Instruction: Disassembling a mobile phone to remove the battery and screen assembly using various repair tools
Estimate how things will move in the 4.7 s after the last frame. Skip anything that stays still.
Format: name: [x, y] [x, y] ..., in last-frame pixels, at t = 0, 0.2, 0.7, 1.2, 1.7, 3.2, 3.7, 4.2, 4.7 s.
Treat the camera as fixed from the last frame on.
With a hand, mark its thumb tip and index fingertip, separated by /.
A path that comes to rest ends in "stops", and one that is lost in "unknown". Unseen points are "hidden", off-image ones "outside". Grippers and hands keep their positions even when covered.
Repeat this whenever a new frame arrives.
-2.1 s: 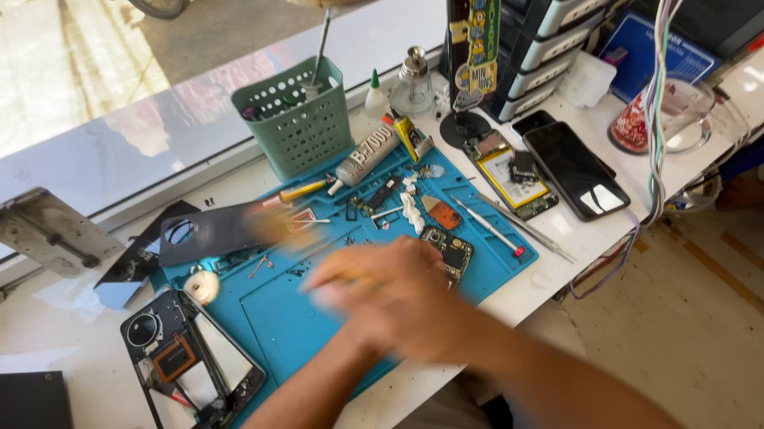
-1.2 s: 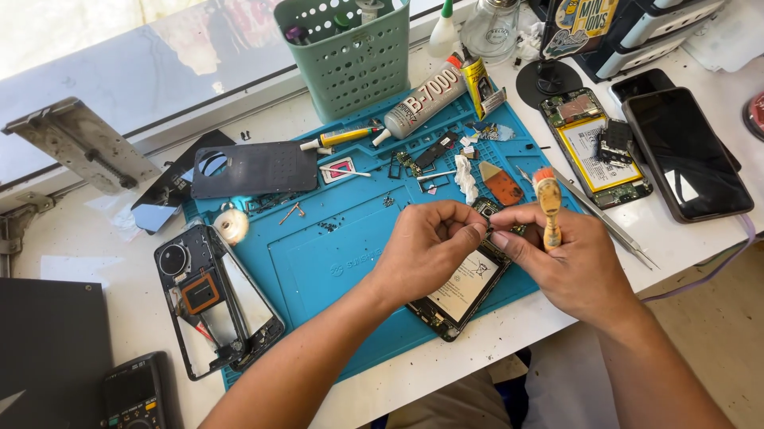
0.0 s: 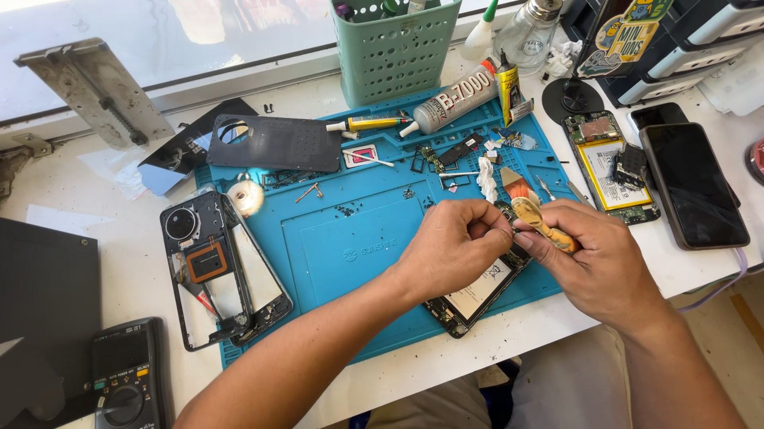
orange toothbrush: [547, 230] [542, 225] [524, 216] [525, 210] [526, 209] [605, 259] [619, 273] [620, 291] [617, 271]
opened phone with exposed circuit board: [480, 278] [480, 278] [481, 280] [482, 278] [482, 279] [491, 273] [495, 273] [493, 267] [495, 265]
flat phone battery with white label: [477, 287] [477, 287] [479, 291] [480, 291] [480, 293] [471, 303] [481, 287] [491, 270] [492, 272]
left hand: [504, 230]/[510, 242] [502, 225]/[505, 225] [498, 251]/[502, 224] [496, 250]/[503, 223] [497, 248]/[502, 228] [508, 251]/[506, 221] [506, 252]/[499, 236] [523, 287]/[466, 234] [518, 295]/[466, 243]
right hand: [520, 240]/[518, 227] [525, 235]/[525, 223] [512, 234]/[510, 229] [512, 232]/[513, 233] [515, 238]/[512, 232] [580, 279]/[579, 272] [594, 293]/[595, 280] [602, 331]/[596, 295] [624, 314]/[622, 279]

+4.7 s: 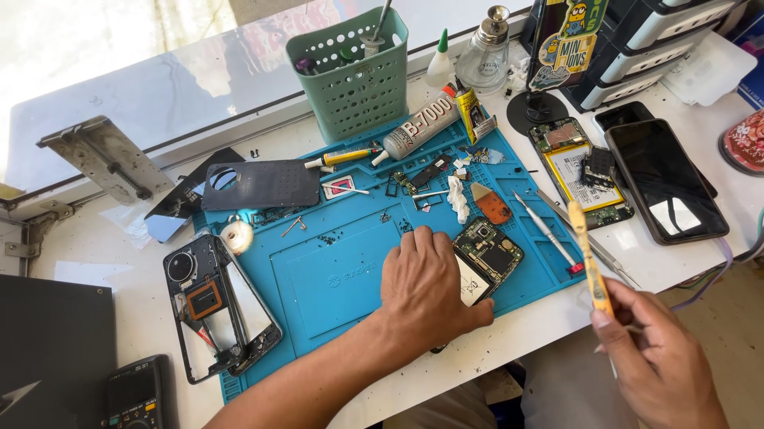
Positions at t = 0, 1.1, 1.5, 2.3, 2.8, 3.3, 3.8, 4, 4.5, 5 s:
orange toothbrush: [593, 272] [545, 204] stops
opened phone with exposed circuit board: [472, 276] [484, 263] [494, 256] [497, 277] [494, 277] [493, 279] [488, 272] [486, 270] [484, 265] [451, 232]
flat phone battery with white label: [469, 284] [475, 279] [480, 276] [491, 298] [488, 299] [489, 299] [485, 292] [483, 290] [482, 284] [454, 251]
left hand: [496, 304]/[442, 258] [504, 296]/[456, 244] [512, 301]/[460, 234] [505, 285]/[527, 276] [504, 287]/[526, 277] [504, 287]/[523, 283] [498, 280]/[519, 267] [495, 283]/[516, 266] [472, 279]/[513, 247] [419, 216]/[481, 213]
right hand: [597, 314]/[598, 279] [558, 222]/[558, 198] [527, 270]/[514, 270] [567, 263]/[588, 221] [544, 263]/[549, 222] [543, 257]/[553, 216] [544, 244]/[552, 205] [540, 239]/[549, 201] [531, 237]/[539, 193] [483, 253]/[483, 218]

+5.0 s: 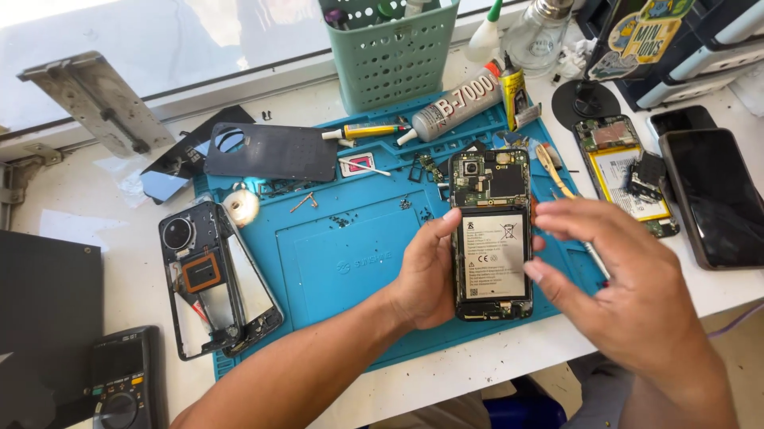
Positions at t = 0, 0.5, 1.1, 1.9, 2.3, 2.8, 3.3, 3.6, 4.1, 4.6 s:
opened phone with exposed circuit board: [492, 234] [495, 241] [495, 244] [483, 238] [486, 238] [486, 241] [486, 240] [485, 240] [496, 245] [501, 246]
flat phone battery with white label: [493, 255] [494, 262] [495, 263] [490, 253] [495, 252] [508, 259] [537, 259] [552, 256] [595, 246] [630, 240]
left hand: [459, 212]/[529, 216] [453, 206]/[533, 239] [468, 212]/[531, 239] [452, 203]/[518, 233] [458, 203]/[526, 241] [470, 211]/[524, 243] [490, 226]/[524, 233] [481, 231]/[511, 227] [477, 229]/[542, 245] [473, 224]/[546, 235]
right hand: [532, 265]/[539, 226] [494, 304]/[508, 276] [491, 296]/[505, 295] [500, 306]/[508, 305] [507, 306]/[512, 304] [499, 323]/[525, 267] [550, 300]/[566, 246] [562, 285]/[580, 235] [600, 274]/[613, 235] [636, 270]/[644, 225]

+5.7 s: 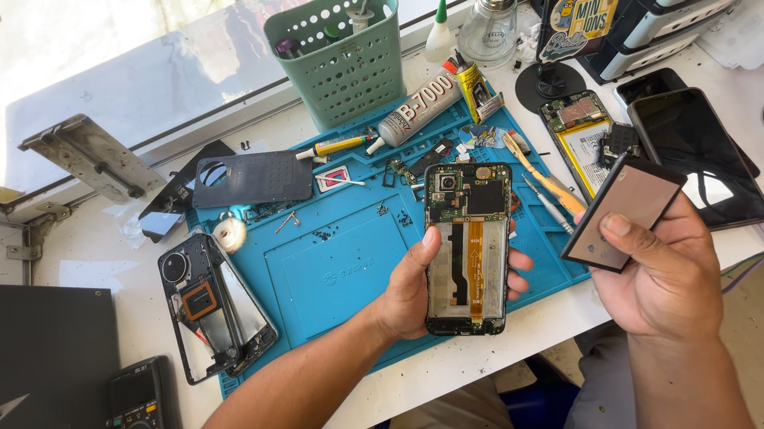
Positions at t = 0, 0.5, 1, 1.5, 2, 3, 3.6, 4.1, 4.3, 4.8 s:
opened phone with exposed circuit board: [467, 248] [471, 249] [468, 249] [472, 252] [473, 257] [490, 265] [477, 264] stops
flat phone battery with white label: [624, 213] [632, 213] [649, 203] [634, 209] [627, 208] [624, 211] [620, 213] [620, 212] [621, 211] outside
left hand: [434, 232]/[514, 231] [433, 233]/[515, 232] [427, 227]/[515, 230] [415, 220]/[518, 233] [436, 233]/[522, 243] [479, 254]/[526, 252] [486, 284]/[500, 250] [489, 295]/[501, 248] [489, 294]/[500, 253] [481, 284]/[500, 256]
right hand: [612, 224]/[617, 181] [633, 219]/[631, 171] [659, 208]/[661, 158] [643, 209]/[643, 169] [639, 211]/[637, 171] [635, 213]/[630, 181] [631, 212]/[628, 176] [631, 213]/[627, 180] [632, 213]/[629, 181] [752, 191]/outside

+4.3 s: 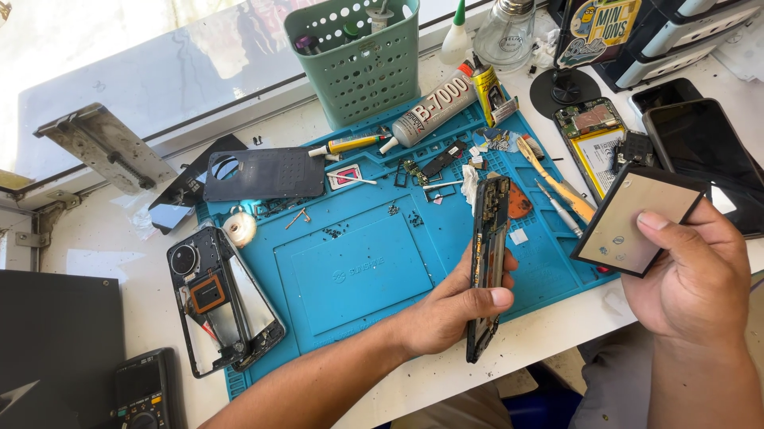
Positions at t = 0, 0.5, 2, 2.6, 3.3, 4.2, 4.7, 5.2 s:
opened phone with exposed circuit board: [488, 266] [484, 267] [483, 269] [483, 263] [490, 261] [502, 258] stops
flat phone battery with white label: [639, 219] outside [536, 152] stops
left hand: [502, 297]/[512, 257] [494, 287]/[512, 261] [507, 312]/[510, 242] [501, 306]/[483, 212] [499, 310]/[497, 235] [512, 322]/[491, 217] [513, 323]/[494, 217] [516, 327]/[494, 218]
right hand: [648, 221]/[646, 189] outside [519, 168]/[541, 154] [494, 283]/[500, 293] [498, 291]/[511, 300] [515, 282]/[523, 290] [518, 286]/[524, 289] [524, 282]/[527, 302]

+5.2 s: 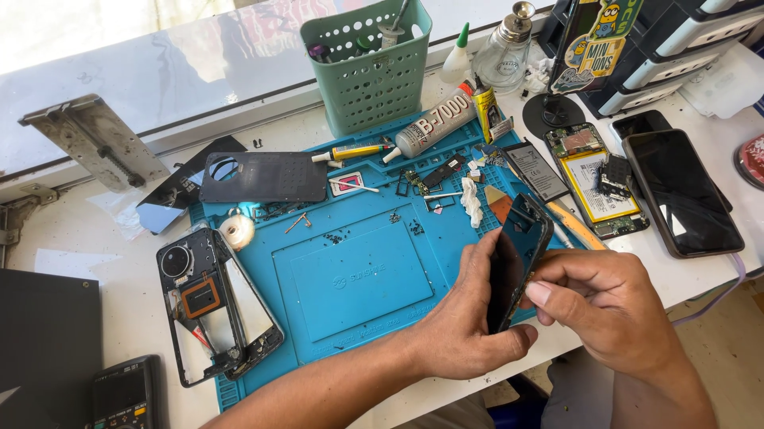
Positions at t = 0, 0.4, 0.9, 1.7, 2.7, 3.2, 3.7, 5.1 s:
opened phone with exposed circuit board: [517, 268] [521, 270] [522, 271] [522, 274] [500, 281] [498, 287] stops
left hand: [529, 331]/[503, 228] [531, 335]/[508, 228] [530, 336]/[510, 230] [531, 340]/[510, 232] [490, 308]/[540, 285] [502, 309]/[540, 296] [505, 301]/[538, 284] [480, 261]/[525, 286]
right hand: [534, 289]/[536, 308] [538, 290]/[536, 309] [540, 290]/[536, 312] [541, 295]/[537, 315] [550, 277]/[550, 251] [554, 264]/[547, 239] [540, 270]/[543, 235] [506, 312]/[520, 279]

